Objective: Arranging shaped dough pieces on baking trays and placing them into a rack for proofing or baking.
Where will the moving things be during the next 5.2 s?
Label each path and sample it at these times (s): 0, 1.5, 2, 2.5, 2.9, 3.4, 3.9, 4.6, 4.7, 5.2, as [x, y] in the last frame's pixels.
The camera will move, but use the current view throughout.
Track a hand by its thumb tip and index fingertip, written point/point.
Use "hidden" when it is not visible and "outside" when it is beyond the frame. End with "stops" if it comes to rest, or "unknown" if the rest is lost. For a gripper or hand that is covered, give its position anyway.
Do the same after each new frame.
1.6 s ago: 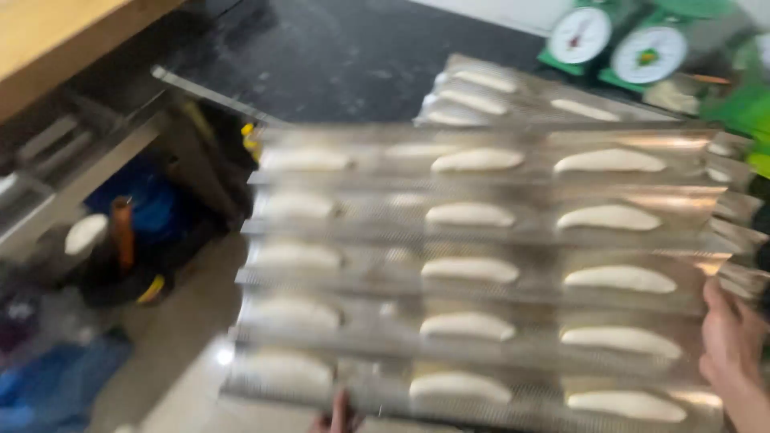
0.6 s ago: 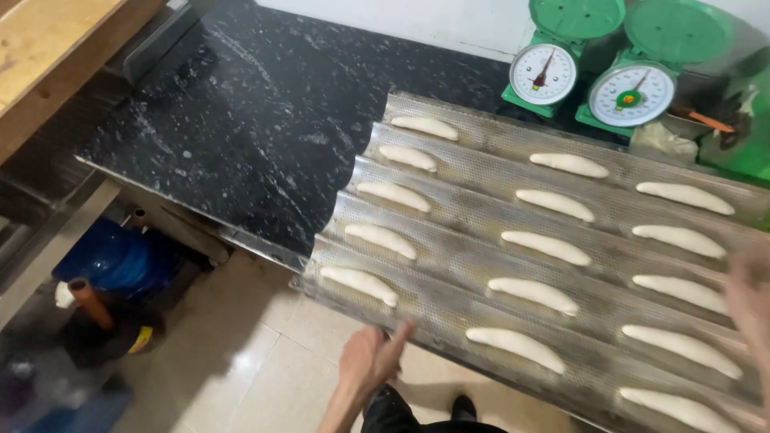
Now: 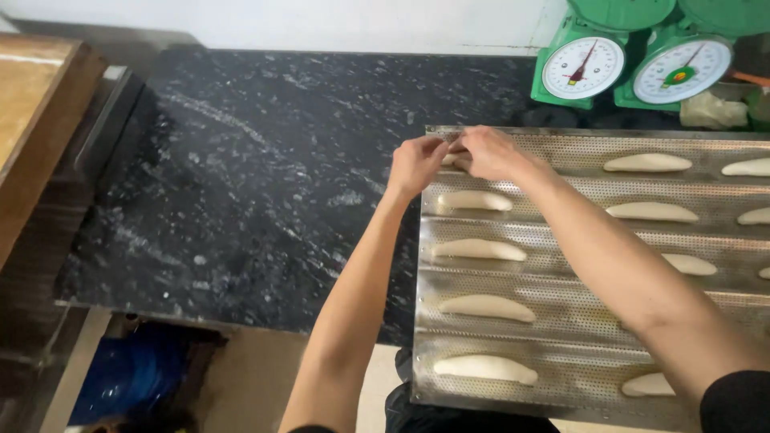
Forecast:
oblong dough piece: [452, 158] [481, 158] stops
oblong dough piece: [479, 249] [479, 249] [479, 249] [479, 249] [479, 249] [466, 239] [482, 249] stops
left hand: [454, 144]/[446, 143] [473, 176]/[471, 193] [470, 181]/[468, 170] [442, 201]/[439, 193] [444, 206]/[444, 202] [477, 241]/[471, 229] [452, 245]/[442, 239] [482, 299]/[477, 297] [486, 299]/[477, 295] [453, 302]/[446, 292]
right hand: [454, 166]/[455, 155] [462, 200]/[455, 189] [492, 193]/[487, 178] [530, 202]/[528, 192] [459, 243]/[451, 233] [482, 252]/[478, 244] [517, 257]/[515, 246] [496, 312]/[491, 290] [497, 316]/[495, 297] [514, 315]/[511, 294]

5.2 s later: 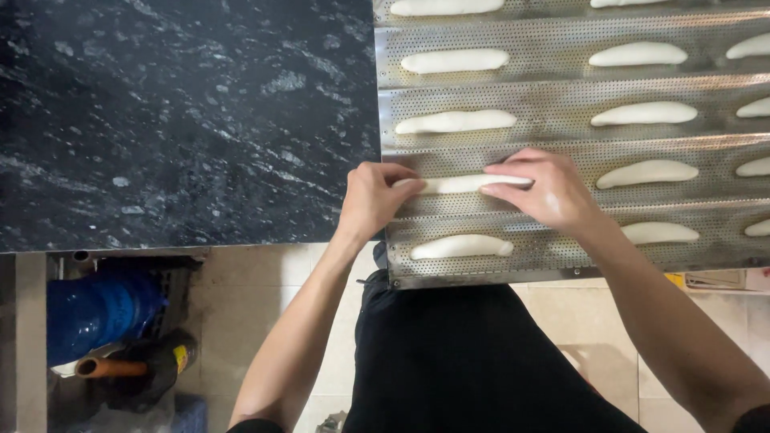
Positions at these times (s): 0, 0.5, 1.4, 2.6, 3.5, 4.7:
oblong dough piece: [462, 247] [432, 246] [469, 242] [510, 229] stops
left hand: [427, 186]/[419, 177] [427, 218]/[425, 218] [444, 245]/[442, 232] outside outside [626, 36]/[598, 37]
right hand: [493, 190]/[489, 170] [446, 254]/[434, 244] [499, 254]/[492, 232] outside outside [704, 37]/[695, 31]

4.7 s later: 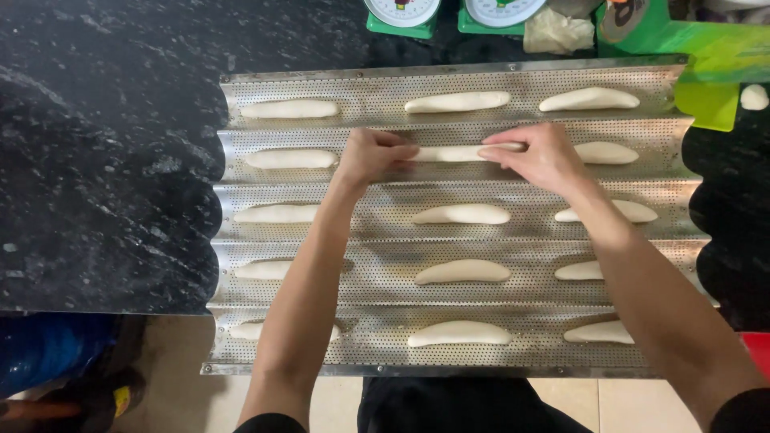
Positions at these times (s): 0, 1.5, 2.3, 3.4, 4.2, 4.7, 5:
oblong dough piece: [461, 214] [460, 213] [444, 214] stops
oblong dough piece: [460, 333] [460, 333] [460, 333] [431, 344] [441, 346] [459, 334] [459, 334]
left hand: [426, 152]/[415, 147] [436, 218]/[421, 209] [478, 286]/[469, 277] [419, 329]/[415, 322] [421, 346]/[420, 328] [410, 332]/[384, 324] [543, 177]/[525, 191]
right hand: [489, 158]/[490, 149] [499, 219]/[499, 206] [488, 288]/[485, 262] [441, 350]/[431, 336] [477, 352]/[467, 328] [538, 323]/[535, 304] [580, 112]/[579, 96]

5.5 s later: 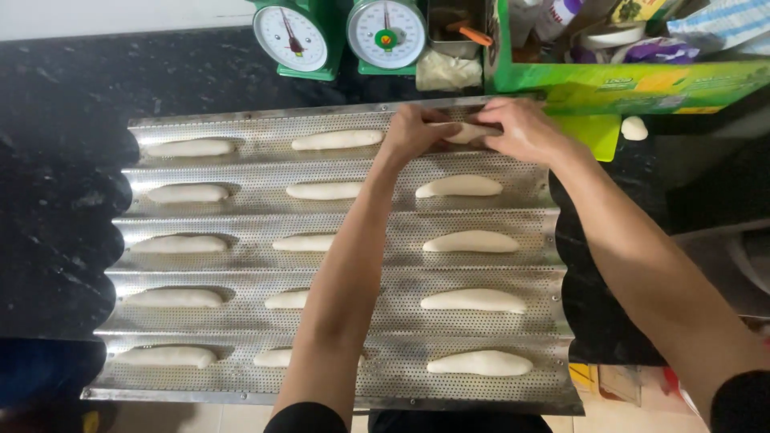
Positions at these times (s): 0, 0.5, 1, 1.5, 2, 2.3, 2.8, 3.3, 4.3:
oblong dough piece: [458, 186] [458, 186] [458, 186] [468, 181] [484, 180] [478, 185] stops
oblong dough piece: [470, 242] [470, 242] [470, 242] [470, 242] [470, 242] [470, 242] [445, 243] [485, 227] [479, 242]
left hand: [459, 128]/[453, 133] [448, 128]/[442, 119] [425, 147]/[420, 145] [472, 179]/[463, 171] [459, 175]/[455, 169] [439, 191]/[417, 182] [443, 222]/[439, 224] [486, 237]/[477, 222] [458, 302]/[456, 296]
right hand: [477, 142]/[472, 125] [504, 135]/[501, 117] [454, 184]/[448, 173] [482, 199]/[482, 175] [514, 185]/[511, 170] [525, 188]/[527, 172] [454, 252]/[446, 240] [507, 245]/[502, 215] [459, 312]/[450, 300]

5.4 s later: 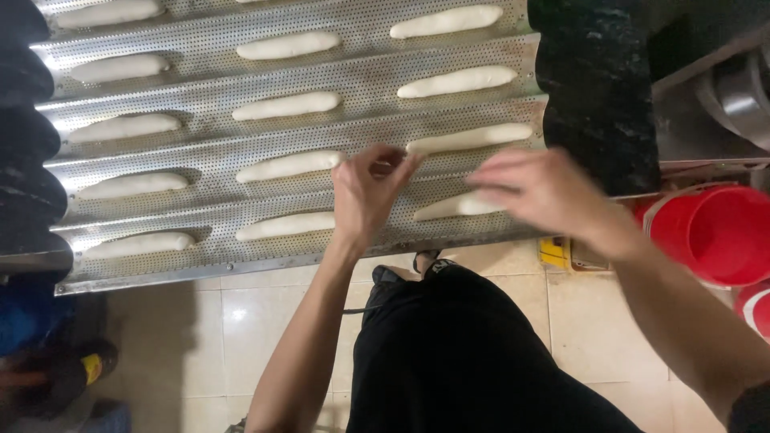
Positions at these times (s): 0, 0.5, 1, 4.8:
perforated metal baguette tray: [295, 120] [295, 120] [295, 120] [222, 414]
oblong dough piece: [108, 13] [108, 13] [108, 13] outside
oblong dough piece: [120, 67] [120, 67] [120, 67] outside
oblong dough piece: [125, 126] [125, 126] [125, 126] outside
oblong dough piece: [132, 185] [132, 185] [132, 185] outside
oblong dough piece: [138, 244] [138, 244] [138, 244] outside
oblong dough piece: [288, 46] [288, 46] [288, 46] outside
oblong dough piece: [286, 106] [286, 106] [286, 106] outside
oblong dough piece: [289, 166] [289, 166] [289, 166] outside
oblong dough piece: [286, 225] [286, 225] [286, 225] outside
oblong dough piece: [446, 20] [446, 20] [446, 20] [171, 363]
oblong dough piece: [457, 82] [457, 82] [457, 82] [213, 375]
oblong dough piece: [469, 138] [469, 138] [469, 138] [261, 380]
oblong dough piece: [460, 206] [479, 199] [483, 190] hidden
left hand: [427, 159]/[408, 158] [490, 212]/[476, 197] [473, 199]/[455, 181] outside
right hand: [479, 195]/[467, 184] [493, 218]/[487, 199] [514, 201]/[507, 178] unknown

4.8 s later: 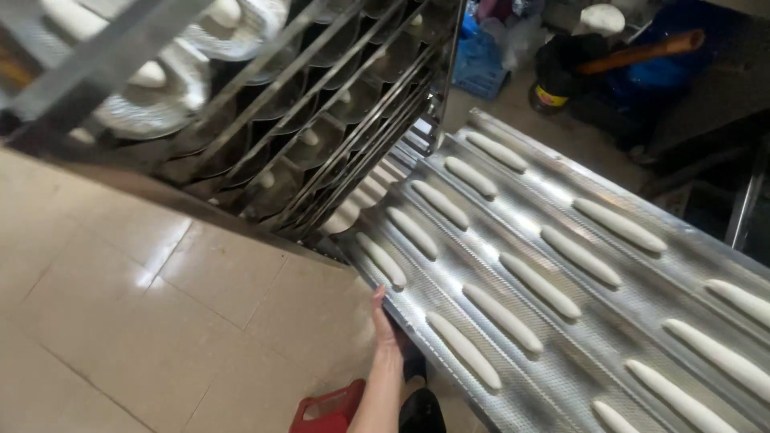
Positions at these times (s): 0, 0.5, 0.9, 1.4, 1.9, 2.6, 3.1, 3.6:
perforated metal baguette tray: [541, 289] [509, 269] [492, 258] [398, 195] [377, 159] hidden hidden hidden
metal tray rack: [241, 114] [241, 114] [241, 114] [241, 114] [241, 114] outside outside outside
oblong dough piece: [496, 150] [456, 143] [441, 137] hidden hidden hidden hidden hidden
oblong dough piece: [470, 177] [436, 170] [421, 163] hidden hidden hidden hidden hidden
oblong dough piece: [440, 203] [411, 197] [397, 191] hidden hidden hidden hidden hidden
oblong dough piece: [411, 232] [389, 226] [376, 221] hidden hidden hidden hidden hidden
oblong dough piece: [381, 260] [364, 255] [351, 249] hidden hidden hidden hidden hidden
oblong dough piece: [618, 225] [564, 206] [541, 197] hidden hidden hidden hidden hidden
oblong dough piece: [580, 256] [532, 233] [514, 224] hidden hidden hidden hidden hidden
oblong dough piece: [539, 285] [501, 264] [486, 254] hidden hidden hidden hidden hidden
oblong dough piece: [502, 318] [472, 296] [461, 285] hidden hidden hidden hidden hidden
oblong dough piece: [463, 350] [441, 331] [432, 319] hidden hidden hidden hidden hidden
oblong dough piece: [740, 301] [687, 274] [640, 257] [446, 142] hidden hidden hidden hidden
oblong dough piece: [719, 355] [650, 308] [612, 288] [420, 162] hidden hidden hidden hidden
oblong dough piece: [680, 397] [625, 352] [594, 329] [400, 195] hidden hidden hidden hidden
oblong dough piece: [616, 419] [584, 379] [569, 362] [381, 224] hidden hidden hidden hidden
oblong dough piece: hidden hidden [517, 383] [354, 253] hidden hidden hidden hidden
left hand: [379, 285]/[400, 277] [366, 284]/[377, 277] [361, 273]/[370, 266] [302, 287]/[286, 271] [284, 34]/outside outside/[240, 12] outside outside

